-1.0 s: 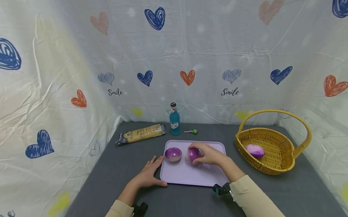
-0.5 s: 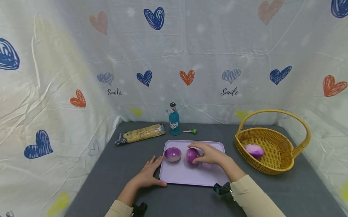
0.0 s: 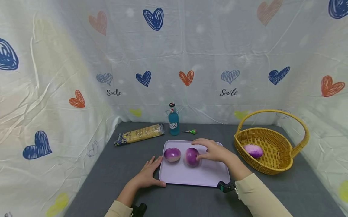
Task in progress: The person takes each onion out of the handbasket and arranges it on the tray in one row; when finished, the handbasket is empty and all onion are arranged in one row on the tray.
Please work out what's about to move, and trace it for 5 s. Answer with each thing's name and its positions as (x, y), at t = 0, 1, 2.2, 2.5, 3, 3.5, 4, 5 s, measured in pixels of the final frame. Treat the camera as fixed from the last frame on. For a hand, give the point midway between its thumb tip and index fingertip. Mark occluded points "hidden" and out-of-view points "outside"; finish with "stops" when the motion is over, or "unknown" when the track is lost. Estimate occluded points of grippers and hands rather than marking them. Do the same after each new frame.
flattened purple onion: (253, 151) (253, 151) (253, 151) (253, 151) (253, 151) (253, 152) (253, 151) (252, 143)
right hand: (193, 152) (210, 146) (235, 144) (241, 144) (251, 147) (251, 151) (250, 152) (252, 142)

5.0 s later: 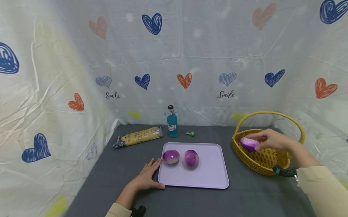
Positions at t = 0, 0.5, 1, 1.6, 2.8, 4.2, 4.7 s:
flattened purple onion: (250, 144) (248, 143) (241, 142) (233, 145) (222, 149) (213, 158) (213, 158)
right hand: (250, 143) (248, 141) (241, 142) (233, 145) (222, 149) (212, 158) (211, 157)

